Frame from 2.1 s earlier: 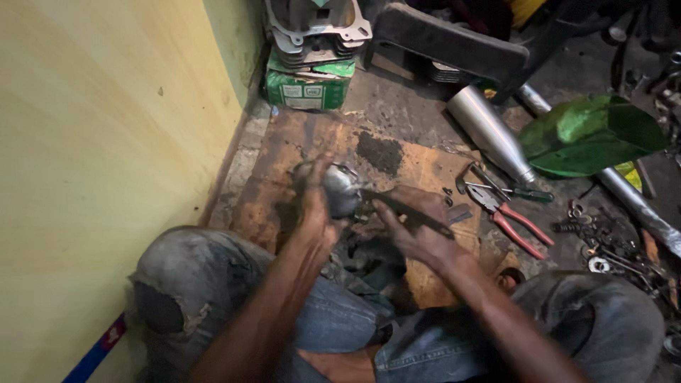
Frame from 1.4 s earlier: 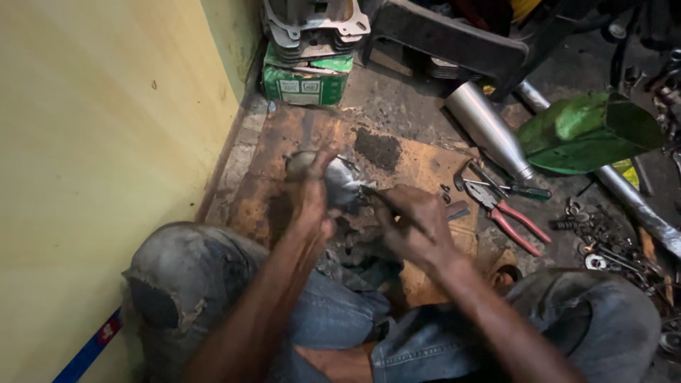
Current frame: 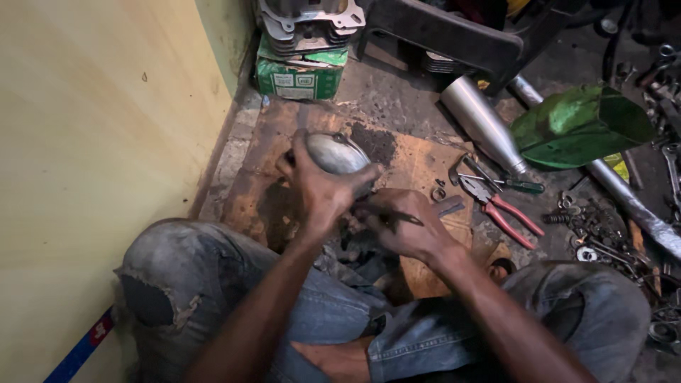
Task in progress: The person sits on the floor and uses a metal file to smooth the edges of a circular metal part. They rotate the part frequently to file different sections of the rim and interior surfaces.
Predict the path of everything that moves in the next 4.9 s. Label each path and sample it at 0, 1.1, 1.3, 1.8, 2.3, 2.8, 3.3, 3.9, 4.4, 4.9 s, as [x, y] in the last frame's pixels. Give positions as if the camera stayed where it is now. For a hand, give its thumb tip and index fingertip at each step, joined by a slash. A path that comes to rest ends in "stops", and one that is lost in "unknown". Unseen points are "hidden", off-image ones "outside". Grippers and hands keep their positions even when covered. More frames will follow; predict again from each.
round silver metal cover: [334, 162] [326, 161] [358, 165] [349, 164] [352, 181] [365, 187] [358, 181] [362, 169] [368, 157] [368, 169]
flat metal file blade: [392, 215] [404, 194] [430, 174] [414, 178] [447, 163] [442, 146] [410, 193] [434, 157] [451, 154] [449, 151]
left hand: [376, 172]/[301, 131] [361, 152]/[299, 137] [315, 130]/[324, 145] [284, 132]/[351, 128] [331, 164]/[364, 140] [382, 203]/[378, 138] [381, 208]/[362, 133] [385, 218]/[368, 128] [314, 131]/[351, 131] [337, 139]/[346, 135]
right hand: [371, 216]/[360, 214] [369, 205]/[374, 192] [390, 181]/[384, 179] [389, 188]/[378, 194] [405, 180]/[408, 178] [394, 170]/[396, 165] [400, 181]/[384, 180] [397, 171]/[394, 164] [406, 165]/[404, 162] [403, 163]/[400, 161]

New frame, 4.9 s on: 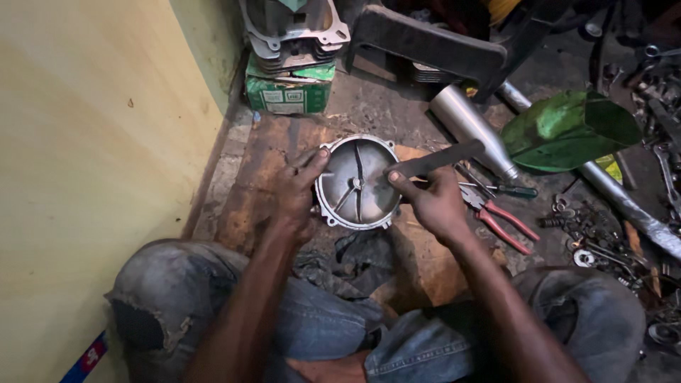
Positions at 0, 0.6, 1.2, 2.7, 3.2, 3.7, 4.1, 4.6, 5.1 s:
round silver metal cover: [358, 182] [339, 166] [335, 160] [333, 161] [374, 200] [380, 227] [370, 223] [373, 231] [368, 239]
flat metal file blade: [436, 161] [439, 153] [429, 156] [411, 176] [442, 164] [430, 155] [437, 157] [440, 159] [421, 168]
left hand: [325, 154]/[334, 149] [316, 165]/[308, 143] [312, 165]/[297, 142] [311, 173]/[296, 160] [331, 157]/[348, 181] [360, 172]/[366, 178] [353, 184]/[364, 172] [349, 197]/[360, 183] [352, 202]/[362, 192]
right hand: [392, 175]/[389, 172] [397, 177]/[406, 182] [390, 174]/[394, 174] [371, 194]/[375, 194] [396, 178]/[397, 180] [395, 172]/[397, 174] [403, 165]/[402, 169] [400, 169]/[402, 173] [381, 186]/[382, 182]

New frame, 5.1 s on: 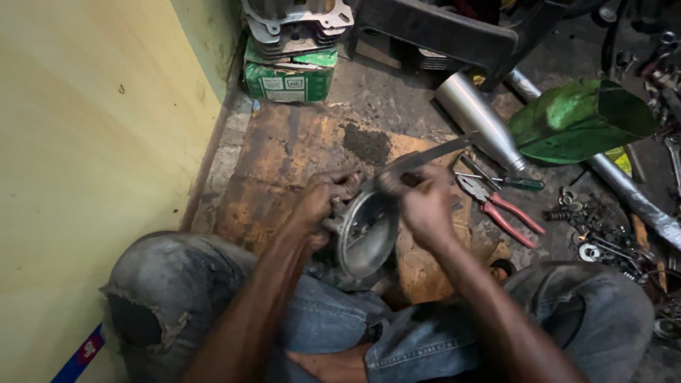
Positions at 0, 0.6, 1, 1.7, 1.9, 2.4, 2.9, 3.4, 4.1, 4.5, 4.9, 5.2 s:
round silver metal cover: [367, 231] [362, 237] [365, 237] [361, 227] [359, 230] [355, 222] [349, 206] [343, 208] [342, 206] [337, 204] [334, 215] [337, 216]
flat metal file blade: [424, 157] [400, 172] [415, 162] [427, 153] [398, 169] [421, 147] [404, 147] [380, 183] [374, 196] [359, 249] [413, 163] [389, 165]
left hand: [352, 192]/[361, 182] [348, 195]/[362, 185] [347, 191]/[359, 180] [348, 178]/[357, 173] [339, 185]/[355, 173] [351, 174]/[360, 169] [358, 182]/[359, 175] [351, 175]/[355, 165] [349, 170]/[351, 165] [342, 168]/[345, 164] [340, 176]/[331, 179] [342, 175]/[350, 180]
right hand: [382, 176]/[383, 172] [369, 196]/[368, 183] [362, 195]/[365, 182] [388, 174]/[390, 176] [365, 191]/[369, 182] [388, 167]/[394, 170] [376, 173]/[380, 175] [363, 201]/[364, 196] [357, 213]/[358, 213] [357, 240]/[350, 236] [384, 174]/[382, 185] [362, 181]/[362, 189]

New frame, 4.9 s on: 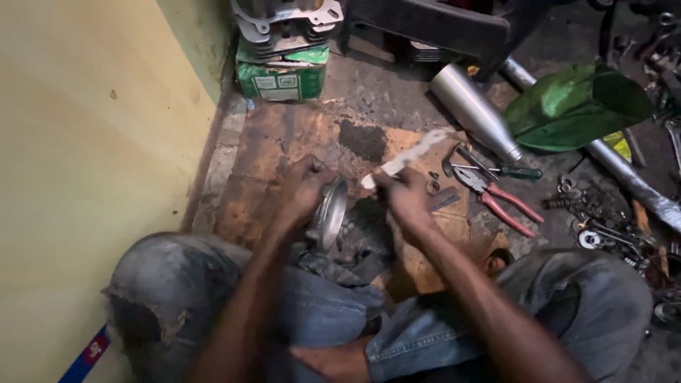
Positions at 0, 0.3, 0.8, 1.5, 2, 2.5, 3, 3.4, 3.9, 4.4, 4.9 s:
round silver metal cover: [330, 212] [333, 212] [335, 216] [338, 217] [335, 213] [334, 221] [332, 224] [332, 226] [332, 226] [338, 215] [340, 213]
flat metal file blade: [406, 157] [383, 160] [376, 156] [397, 174] [392, 184] [426, 156] [393, 171] [379, 196] stops
left hand: [335, 172]/[326, 176] [336, 172]/[345, 177] [338, 162]/[350, 183] [333, 161]/[336, 186] [329, 156]/[340, 184] [343, 184]/[335, 184] [332, 223]/[326, 193] [332, 211]/[338, 184] [339, 210]/[336, 184] [338, 195]/[342, 171] [338, 193]/[342, 168]
right hand: [378, 169]/[377, 181] [356, 176]/[357, 185] [355, 186]/[358, 186] [358, 191]/[359, 192] [354, 197]/[358, 196] [392, 169]/[388, 169] [361, 182]/[362, 188] [346, 199]/[349, 192] [341, 194]/[350, 198] [344, 192]/[345, 186] [346, 192]/[345, 189]

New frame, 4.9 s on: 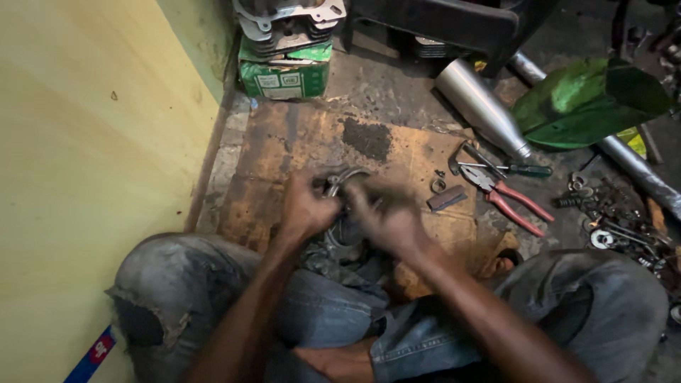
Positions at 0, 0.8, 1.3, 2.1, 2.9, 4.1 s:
round silver metal cover: [346, 211] [352, 202] [360, 203] [361, 199] [363, 200] [353, 213]
flat metal file blade: [381, 195] [411, 176] [415, 163] [404, 164] [411, 159] [424, 147]
left hand: [344, 190]/[348, 165] [352, 194]/[351, 170] [358, 192]/[358, 171] [375, 198]/[372, 183] [356, 199]/[361, 177] [343, 217]/[351, 180]
right hand: [352, 189]/[351, 186] [380, 172]/[382, 174] [388, 176]/[387, 181] [383, 182]/[382, 190] [394, 170]/[396, 175] [392, 170]/[401, 181]

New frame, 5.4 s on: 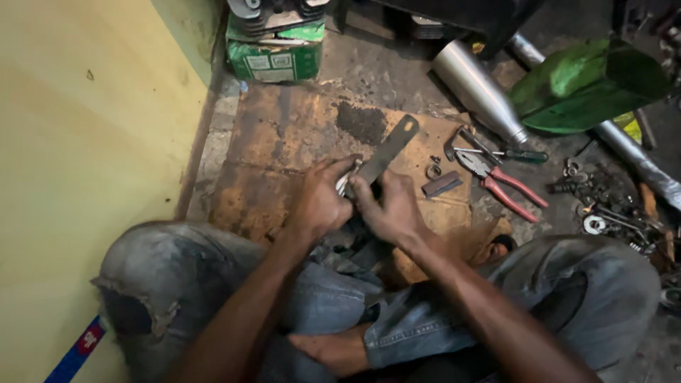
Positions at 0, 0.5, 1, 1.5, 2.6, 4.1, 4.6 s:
round silver metal cover: [347, 188] [346, 183] [354, 184] [356, 181] [351, 178] [364, 178] [352, 185]
flat metal file blade: [386, 153] [360, 177] [408, 139] [408, 132] [400, 115] [397, 130] [442, 111]
left hand: [349, 190]/[358, 156] [358, 210]/[356, 151] [364, 201]/[356, 160] [359, 201]/[358, 156] [357, 194]/[354, 156] [358, 205]/[357, 158] [331, 185]/[327, 139]
right hand: [359, 179]/[358, 168] [350, 203]/[350, 193] [380, 152]/[384, 164] [380, 153]/[382, 156] [373, 147]/[377, 140] [376, 150]/[379, 149] [403, 132]/[400, 142]

